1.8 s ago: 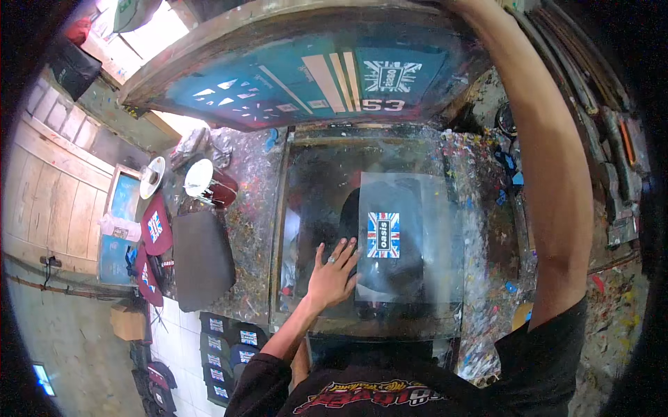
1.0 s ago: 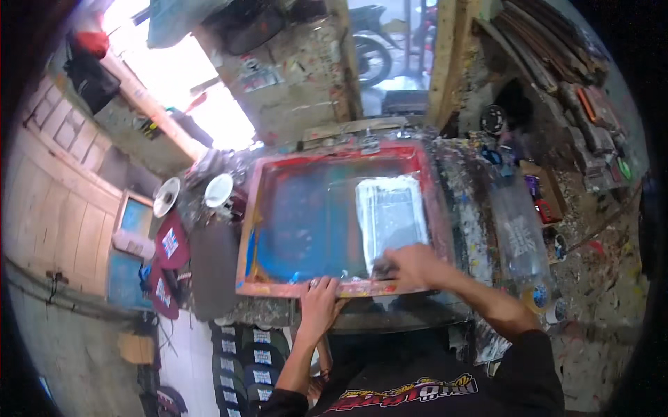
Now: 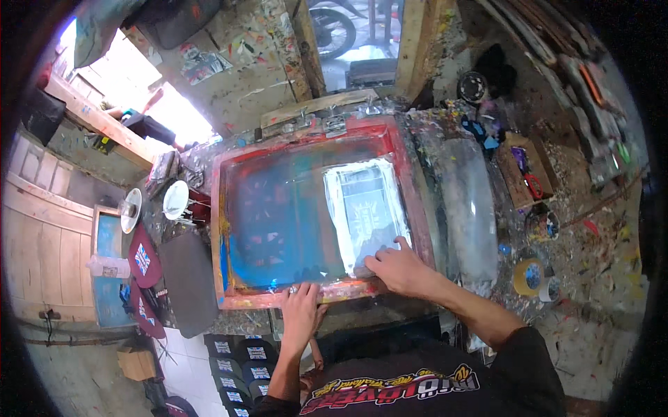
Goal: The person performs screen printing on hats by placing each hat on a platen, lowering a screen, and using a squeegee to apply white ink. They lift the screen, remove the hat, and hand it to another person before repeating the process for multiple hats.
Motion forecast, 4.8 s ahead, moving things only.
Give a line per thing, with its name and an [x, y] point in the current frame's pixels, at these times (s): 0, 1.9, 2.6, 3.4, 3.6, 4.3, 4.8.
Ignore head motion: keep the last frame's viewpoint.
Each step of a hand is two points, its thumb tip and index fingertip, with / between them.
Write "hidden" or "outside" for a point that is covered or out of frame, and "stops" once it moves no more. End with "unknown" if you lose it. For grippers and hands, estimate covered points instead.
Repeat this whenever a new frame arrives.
wooden screen printing frame: [313, 217] hidden [273, 75] [272, 75] [275, 75] [302, 201] [312, 214]
small squeegee: [369, 269] hidden hidden hidden hidden [353, 215] [359, 155]
black hat panel with flag logo: hidden [368, 214] [366, 225] [368, 223] [368, 225] [385, 279] hidden
left hand: [325, 307]/[318, 290] [469, 282]/[471, 259] [360, 274]/[349, 246] [361, 275]/[350, 244] [360, 277]/[350, 246] [291, 260]/[275, 241] [330, 305]/[317, 288]

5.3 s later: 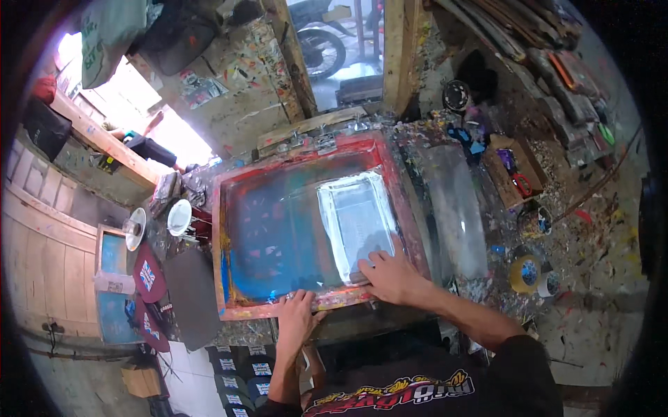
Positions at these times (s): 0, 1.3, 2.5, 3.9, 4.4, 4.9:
wooden screen printing frame: [311, 227] [259, 115] [259, 103] [282, 126] [307, 232] [307, 230]
small squeegee: [363, 275] hidden hidden hidden [370, 272] [356, 230]
black hat panel with flag logo: hidden [352, 236] [361, 234] [366, 231] stops
left hand: [325, 311]/[310, 297] [247, 361]/[233, 351] [352, 283]/[344, 255] [374, 234]/[356, 204] [326, 312]/[317, 299] [328, 319]/[319, 303]
right hand: [366, 282]/[368, 266] [277, 27]/[320, 21] [269, 16]/[311, 9] [289, 72]/[324, 61] [376, 269]/[373, 260] [363, 236]/[360, 230]

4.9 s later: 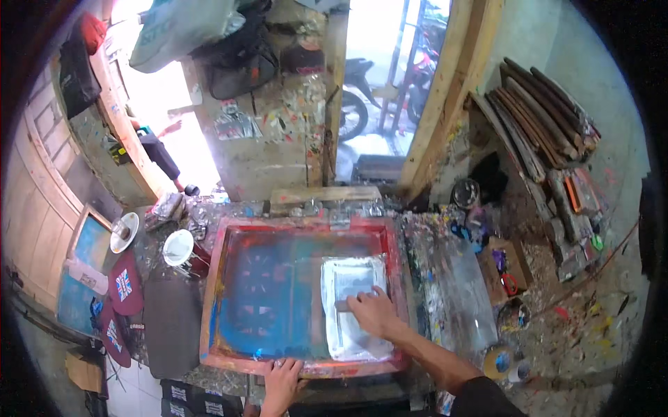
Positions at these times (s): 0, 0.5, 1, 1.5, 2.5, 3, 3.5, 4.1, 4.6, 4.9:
wooden screen printing frame: [301, 295] [316, 298] [325, 206] [309, 177] [292, 172] [300, 179] [302, 168] stops
small squeegee: [349, 305] [360, 335] hidden hidden hidden hidden hidden hidden hidden hidden
transparent film with logo: [464, 292] [464, 292] [464, 292] [464, 292] [464, 292] [417, 307] [371, 310] stops
black hat panel with flag logo: [363, 310] [363, 310] [363, 310] [368, 306] outside outside hidden hidden hidden hidden
black hat panel with flag logo: hidden hidden hidden hidden [350, 339] [350, 339] [353, 311] stops
left hand: [306, 382]/[300, 366] [303, 358]/[290, 336] [389, 366]/[392, 349] [355, 335]/[354, 333] outside [377, 372]/[380, 355] [338, 347]/[335, 319] stops
right hand: [354, 312]/[352, 306] [352, 343]/[378, 325] [357, 135]/[390, 149] [349, 92]/[375, 92] [345, 73]/[370, 68] [348, 95]/[373, 97] [342, 85]/[369, 89] [334, 75]/[350, 72] [333, 75]/[346, 71] [332, 78]/[345, 73]

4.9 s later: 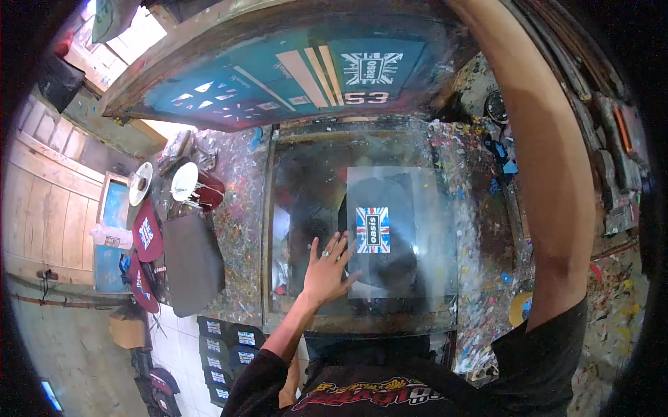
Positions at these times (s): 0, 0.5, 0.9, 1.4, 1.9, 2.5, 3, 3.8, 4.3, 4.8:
wooden screen printing frame: [292, 71] [294, 70] [305, 211] [321, 219] [326, 216] [310, 218] [261, 103] [280, 75] [274, 68] [283, 64]
small squeegee: hidden hidden [354, 222] [374, 196] [372, 184] [367, 272] hidden hidden hidden hidden
black hat panel with flag logo: [373, 230] [376, 231] [376, 231] hidden hidden hidden [364, 239] [283, 313] [239, 351] [239, 351]
gray hat panel with flag logo: hidden hidden hidden hidden [184, 269] [184, 269] [184, 269] [179, 279] [234, 259] [342, 247]
left hand: [357, 272]/[354, 242] [375, 276]/[371, 252] [282, 271]/[273, 239] [320, 304]/[311, 288] [324, 309]/[317, 289] [309, 302]/[293, 283] [351, 268]/[333, 261] [214, 294]/[205, 280] [229, 300]/[205, 290] [380, 289]/[379, 261]
right hand: outside outside [350, 241]/[373, 216] [385, 198]/[380, 193] [383, 188]/[376, 180] [368, 275]/[384, 256] [350, 17]/[338, 7] outside outside outside

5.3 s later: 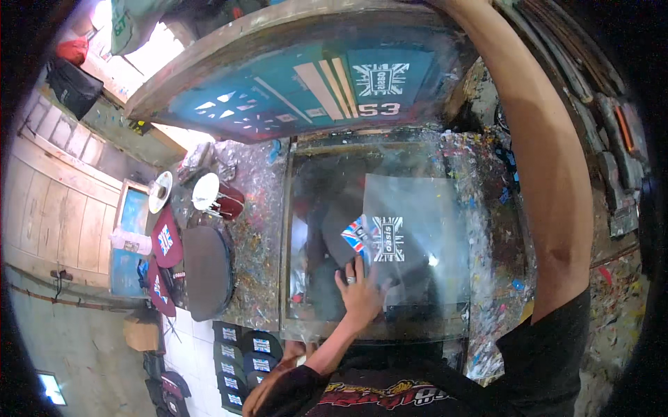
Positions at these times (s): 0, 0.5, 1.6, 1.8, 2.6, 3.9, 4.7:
wooden screen printing frame: [303, 81] [304, 84] [305, 83] [305, 83] [305, 81] [332, 225] [340, 225]
small squeegee: hidden hidden hidden hidden hidden [377, 216] [385, 279]
gray hat panel with flag logo: [361, 237] [386, 240] [386, 239] [386, 240] [387, 240] hidden hidden
left hand: [382, 280]/[371, 257] [360, 281]/[360, 255] [363, 284]/[358, 255] [361, 284]/[359, 254] [364, 282]/[361, 254] [338, 308]/[329, 294] [335, 307]/[325, 292]
right hand: outside outside outside outside outside [388, 211]/[384, 206] [390, 286]/[391, 269]

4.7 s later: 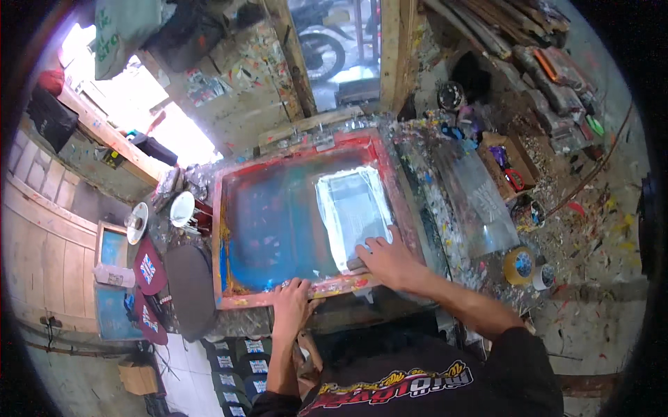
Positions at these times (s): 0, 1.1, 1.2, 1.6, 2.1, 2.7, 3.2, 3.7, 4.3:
wooden screen printing frame: [308, 221] hidden hidden [251, 96] [254, 99] [244, 107] [255, 98] [258, 97] [261, 96]
transparent film with logo: [475, 203] [475, 203] [475, 203] [475, 203] [475, 203] [474, 199] [373, 224] stops
dark gray hat panel with flag logo: [191, 290] [191, 290] [191, 290] [188, 292] [250, 233] [321, 236] [338, 226] [351, 224] [353, 227]
left hand: [318, 300]/[306, 287] [249, 403]/[238, 397] [243, 396]/[232, 393] [214, 281]/[200, 280] [220, 244]/[217, 230] [482, 286]/[486, 268] [335, 276]/[332, 251] [344, 275]/[342, 249] [346, 280]/[341, 254]

